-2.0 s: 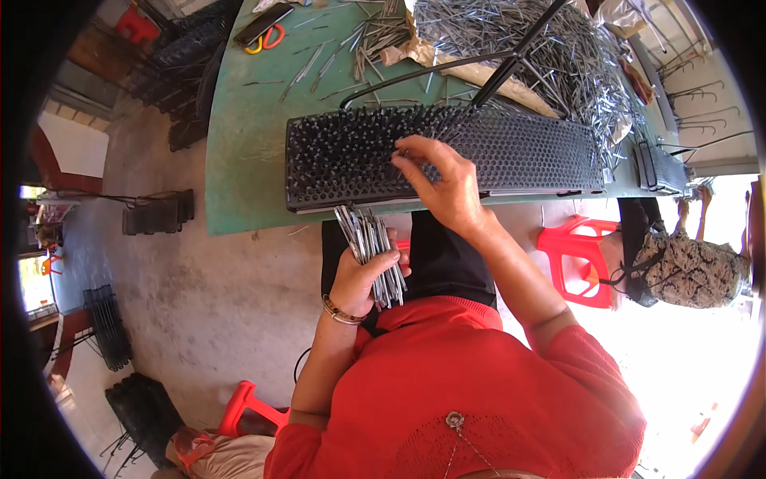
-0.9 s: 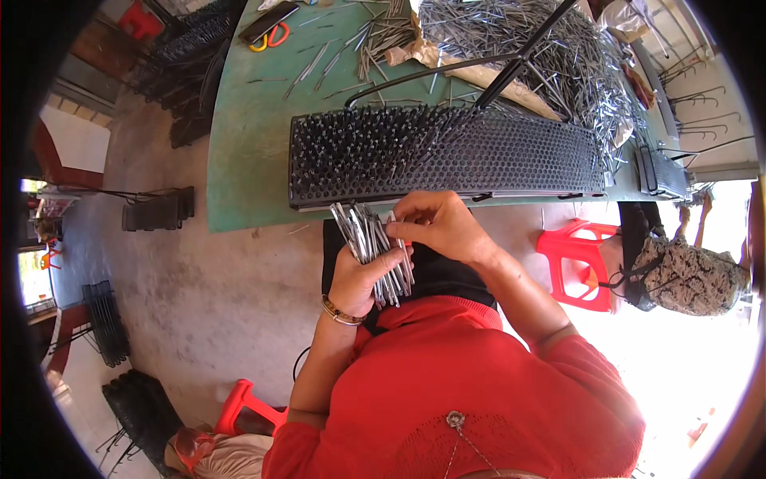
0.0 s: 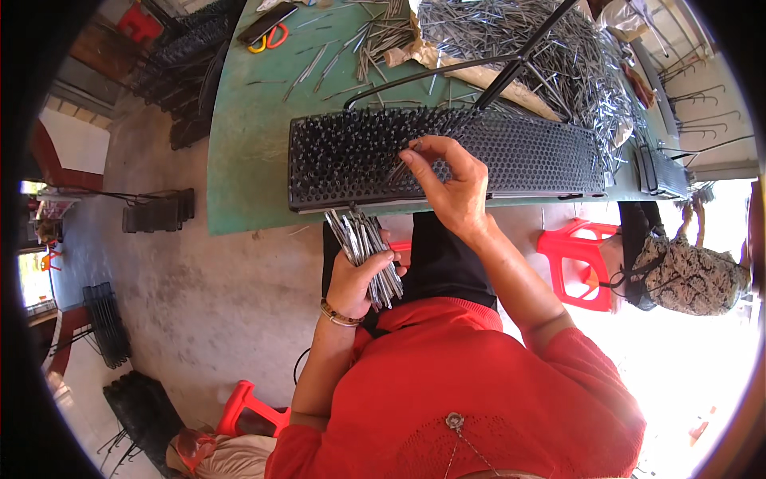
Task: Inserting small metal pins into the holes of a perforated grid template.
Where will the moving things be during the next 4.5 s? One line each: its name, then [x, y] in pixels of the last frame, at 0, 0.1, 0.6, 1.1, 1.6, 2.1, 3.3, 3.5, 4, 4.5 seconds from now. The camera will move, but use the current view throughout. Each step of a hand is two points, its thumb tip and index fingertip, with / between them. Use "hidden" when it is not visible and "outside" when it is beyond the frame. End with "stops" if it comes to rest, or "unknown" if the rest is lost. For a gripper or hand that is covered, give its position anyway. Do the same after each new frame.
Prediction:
bundle of metal pins: [366, 255] [366, 255] [369, 255] [376, 254] [382, 250] [405, 241] [420, 238] [419, 236] [421, 233] [425, 235]
few thin metal pins: hidden hidden hidden hidden [410, 237] [462, 201] hidden hidden hidden hidden
few thin metal pins: hidden hidden hidden hidden hidden hidden hidden hidden [459, 204] [458, 132]
left hand: [388, 256]/[386, 236] [388, 257]/[386, 236] [390, 258]/[390, 236] [398, 256]/[398, 236] [405, 253]/[406, 234] [431, 240]/[426, 229] [440, 244]/[442, 231] [440, 242]/[442, 228] [443, 232]/[447, 220] [445, 236]/[447, 222]
right hand: [405, 158]/[416, 145] [406, 157]/[416, 143] [381, 179]/[382, 162] [391, 181]/[391, 164] [404, 220]/[403, 220] [475, 167]/[468, 165] [438, 153]/[436, 138] [439, 152]/[438, 136] [463, 179]/[455, 178] [470, 117]/[468, 106]

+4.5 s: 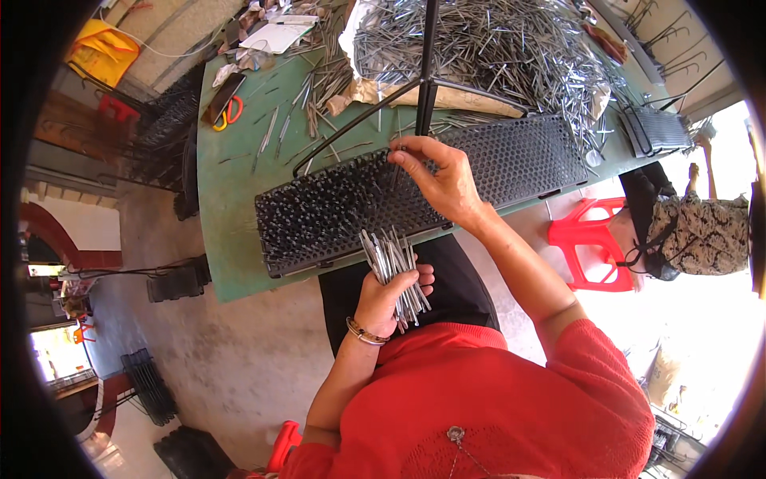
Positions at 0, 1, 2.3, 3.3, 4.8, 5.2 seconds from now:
right hand: [401, 156]/[398, 143] [395, 184]/[389, 167] [390, 181]/[387, 165] [381, 205]/[374, 188] [422, 140]/[419, 129] [409, 150]/[405, 140]

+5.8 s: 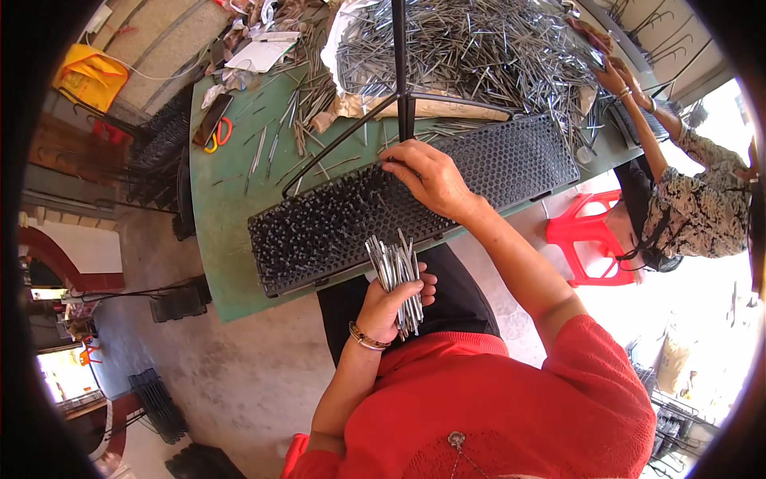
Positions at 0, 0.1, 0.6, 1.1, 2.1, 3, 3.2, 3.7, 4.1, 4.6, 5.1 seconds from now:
bundle of metal pins: [397, 281] [398, 281] [401, 285] [398, 286] [399, 284] [397, 282] [396, 279] [397, 279] [376, 274] [378, 273] [383, 288]
left hand: [417, 285]/[423, 268] [417, 285]/[423, 266] [421, 289]/[426, 269] [417, 290]/[423, 272] [415, 289]/[423, 273] [415, 286]/[423, 271] [417, 283]/[424, 270] [417, 276]/[424, 267] [398, 274]/[401, 263] [397, 269]/[403, 269] [399, 279]/[397, 265]
right hand: [392, 169]/[388, 156] [392, 172]/[388, 156] [395, 181]/[383, 169] [389, 199]/[383, 186] [379, 192]/[382, 186] [387, 183]/[390, 178] [397, 184]/[397, 178] [395, 191]/[396, 187] [548, 143]/[554, 131] [558, 152]/[566, 147] [540, 154]/[551, 140]

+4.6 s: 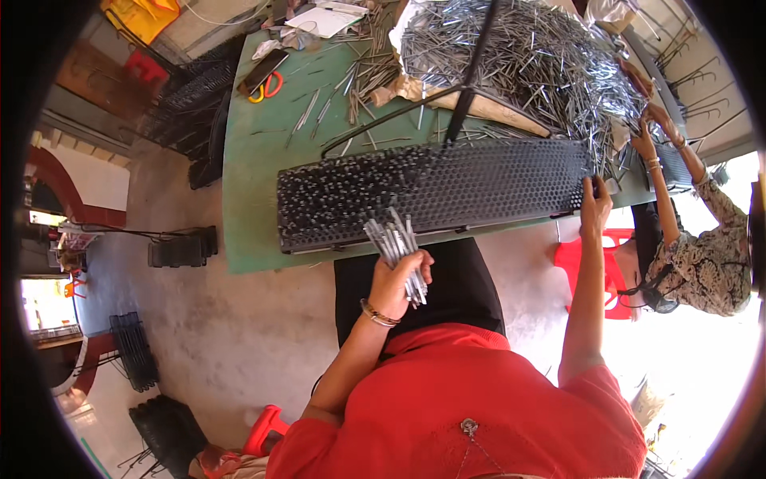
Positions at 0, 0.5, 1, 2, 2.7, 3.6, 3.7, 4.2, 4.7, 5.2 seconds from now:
bundle of metal pins: [399, 253] [400, 268] [451, 244] [447, 239] stops
left hand: [418, 252]/[423, 253] [418, 263]/[418, 249] [470, 250]/[475, 236] [462, 237]/[470, 233] stops
right hand: [587, 178]/[594, 175] [572, 174]/[584, 163] [464, 203]/[452, 203] [452, 133]/[455, 118] [433, 144]/[434, 132] [464, 132]/[463, 128] [460, 129]/[460, 122] [456, 130]/[458, 120] [443, 142]/[443, 130] [445, 142]/[447, 134]

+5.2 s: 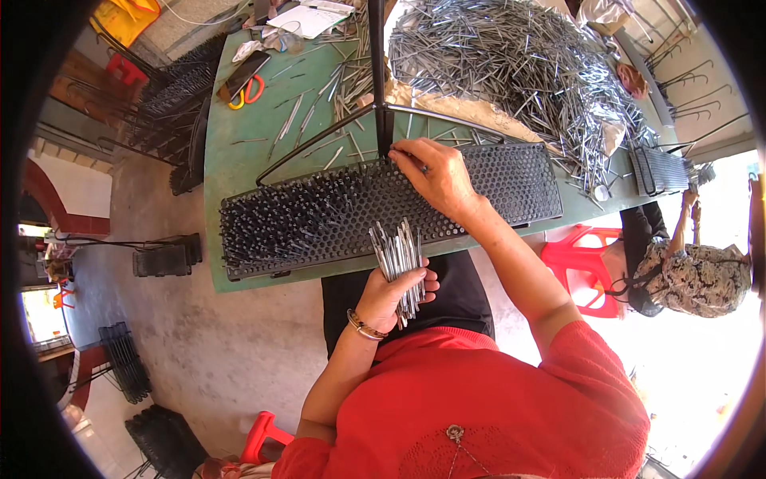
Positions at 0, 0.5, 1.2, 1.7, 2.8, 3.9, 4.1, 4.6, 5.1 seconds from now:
few thin metal pins: hidden hidden hidden hidden hidden [425, 244] [419, 241] [419, 151] [413, 158]
right hand: [396, 159]/[399, 149] [395, 157]/[398, 146] [401, 151]/[401, 143] [398, 161]/[400, 151] [401, 165]/[403, 154] [418, 211]/[412, 211] [416, 214]/[412, 215] [435, 138]/[434, 132] [427, 147]/[425, 139]

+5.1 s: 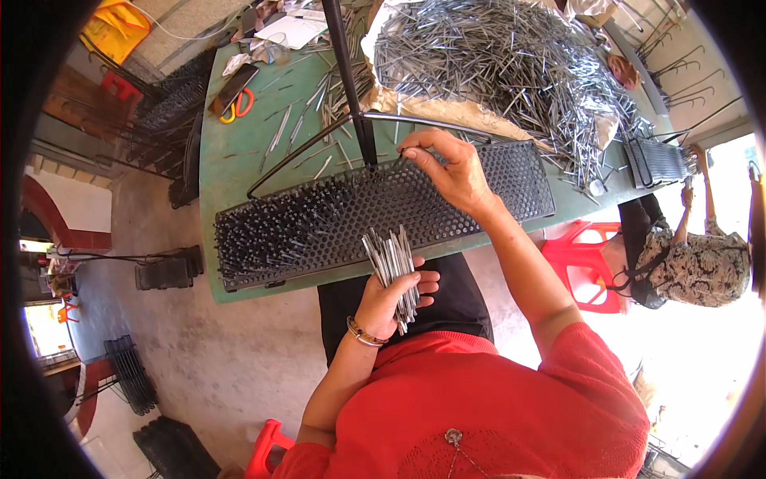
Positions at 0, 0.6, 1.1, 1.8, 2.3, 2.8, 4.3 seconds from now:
few thin metal pins: hidden hidden hidden [405, 243] [400, 182] hidden hidden
left hand: [414, 276]/[420, 261] [413, 276]/[420, 263] [414, 277]/[419, 263] [405, 270]/[411, 255] [399, 266]/[404, 257] [401, 271]/[407, 263] [403, 272]/[406, 260]
right hand: [410, 154]/[408, 146] [402, 163]/[399, 154] [397, 170]/[390, 155] [402, 225]/[400, 224] [406, 166]/[404, 154] [371, 164]/[370, 150] [387, 157]/[387, 153]

